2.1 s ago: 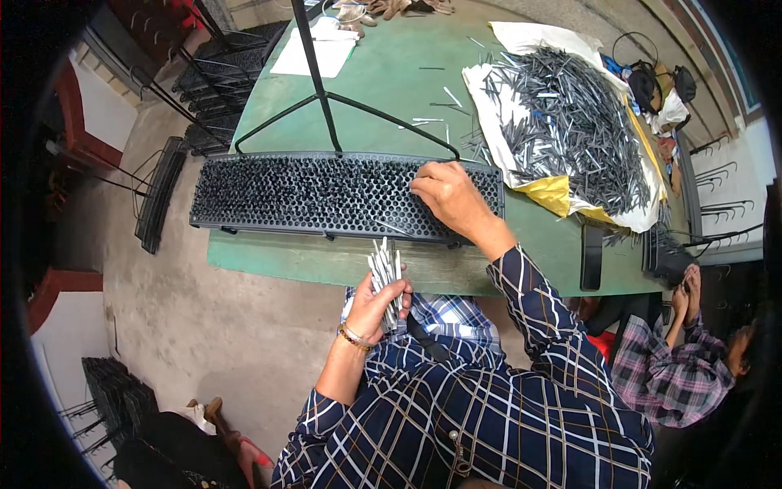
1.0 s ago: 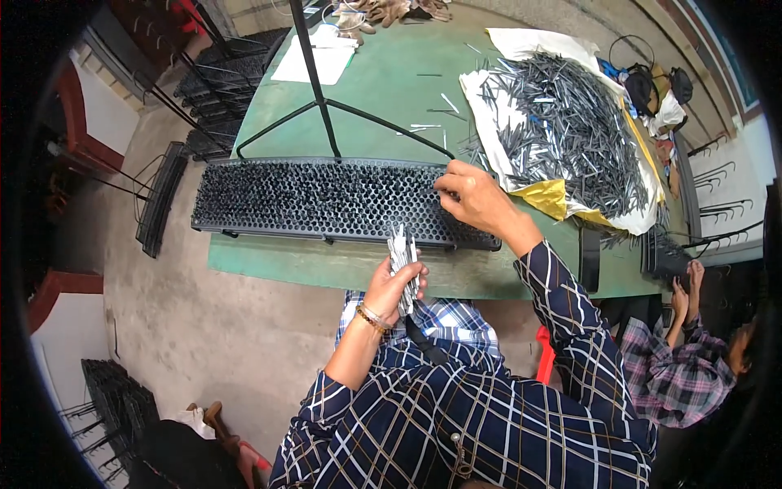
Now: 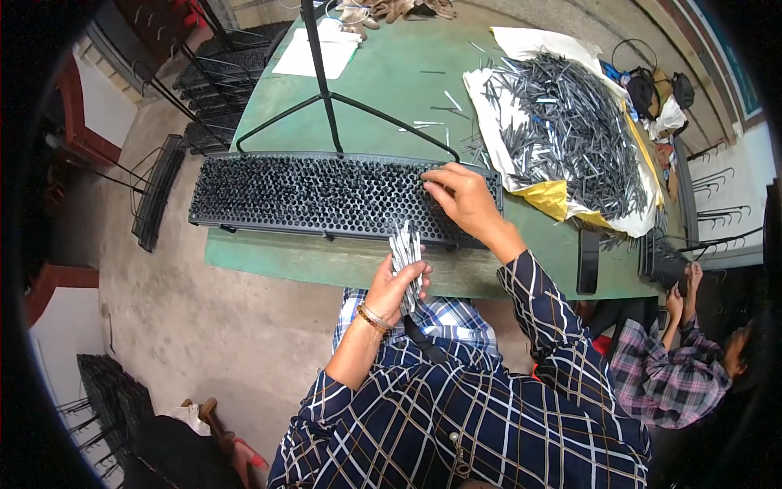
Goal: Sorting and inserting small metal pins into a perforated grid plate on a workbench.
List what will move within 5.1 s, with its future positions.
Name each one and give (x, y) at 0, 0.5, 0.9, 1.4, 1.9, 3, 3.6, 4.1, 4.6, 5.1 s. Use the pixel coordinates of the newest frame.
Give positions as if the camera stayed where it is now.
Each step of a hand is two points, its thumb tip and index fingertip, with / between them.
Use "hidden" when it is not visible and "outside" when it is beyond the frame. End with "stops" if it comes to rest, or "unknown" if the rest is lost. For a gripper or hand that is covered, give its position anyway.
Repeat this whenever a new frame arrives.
bundle of metal pins: (407, 260) (420, 254) (415, 256) (414, 259) (413, 252) (425, 260) (425, 257) (430, 262) stops
left hand: (423, 265)/(423, 252) (434, 262)/(432, 253) (433, 261)/(432, 247) (432, 264)/(432, 250) (431, 257)/(432, 241) (439, 266)/(438, 258) (441, 264)/(439, 251) (445, 267)/(444, 256) stops
right hand: (430, 193)/(428, 184) (436, 219)/(432, 219) (454, 178)/(450, 175) (440, 191)/(440, 181) (457, 209)/(450, 201) (446, 192)/(440, 180) (436, 217)/(434, 212) (469, 174)/(464, 175) (456, 185)/(458, 176) (459, 187)/(459, 178)

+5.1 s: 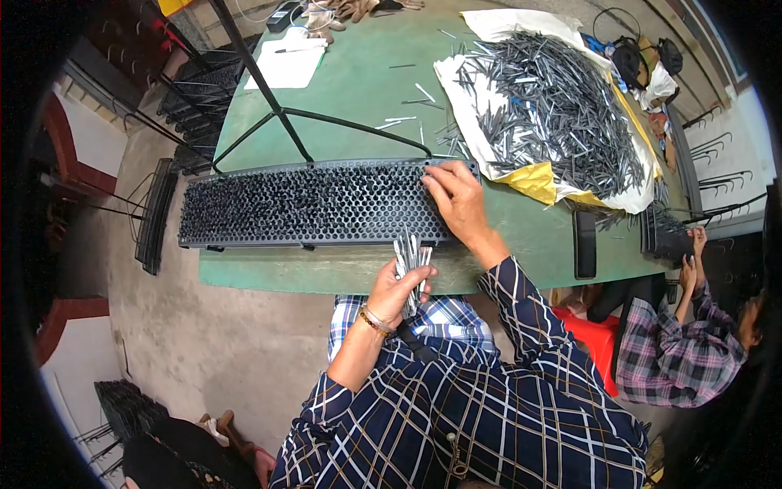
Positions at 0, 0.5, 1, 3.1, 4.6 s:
left hand: (426, 269)/(428, 258) (440, 276)/(442, 264) (429, 265)/(432, 263) (433, 267)/(434, 256) (440, 267)/(441, 255)
right hand: (430, 183)/(430, 174) (430, 223)/(425, 228) (440, 174)/(442, 165) (448, 188)/(447, 179) (472, 172)/(469, 166)

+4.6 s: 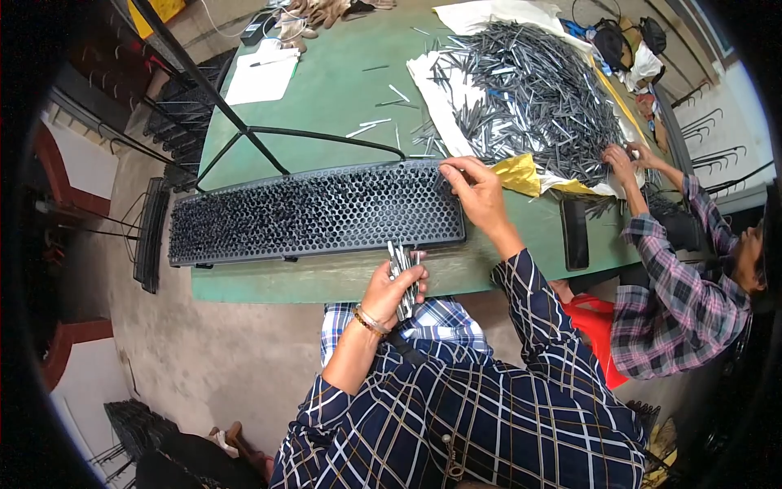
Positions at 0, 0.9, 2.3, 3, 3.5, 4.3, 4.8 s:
bundle of metal pins: (403, 273) (401, 264) (412, 269) (410, 274) (411, 274) (416, 275) (419, 276)
left hand: (421, 269)/(423, 257) (422, 254)/(415, 243) (428, 264)/(428, 262) (431, 268)/(429, 260) (432, 272)/(432, 260) unknown
right hand: (447, 170)/(444, 165) (427, 221)/(421, 221) (425, 233)/(425, 225) (447, 169)/(446, 163) (448, 170)/(446, 163) (447, 178)/(445, 170) (445, 183)/(444, 173)

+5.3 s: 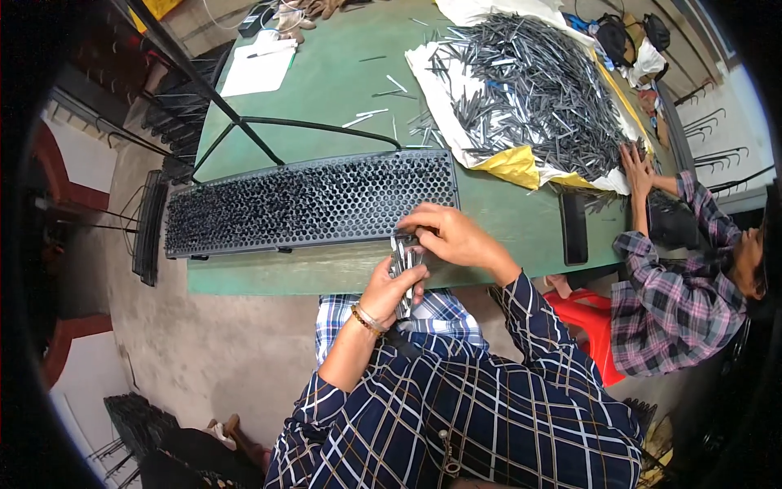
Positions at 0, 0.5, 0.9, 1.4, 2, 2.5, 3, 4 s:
bundle of metal pins: (404, 265) (377, 269) (334, 269) (332, 271) (317, 283) (356, 293) (378, 284) (386, 285)
single metal pin: hidden hidden hidden (372, 275) (363, 278) (391, 229) hidden hidden
left hand: (424, 269)/(423, 256) (398, 263)/(395, 249) (342, 258)/(328, 246) (347, 260)/(321, 243) (319, 266)/(316, 260) (362, 283)/(366, 269) (390, 278)/(392, 267) (398, 283)/(397, 265)
right hand: (417, 235)/(406, 227) (447, 177)/(449, 159) (439, 173)/(442, 155) (436, 179)/(435, 168) (373, 299)/(367, 285) (390, 243)/(383, 220) (386, 176)/(382, 159) (385, 185)/(377, 169)

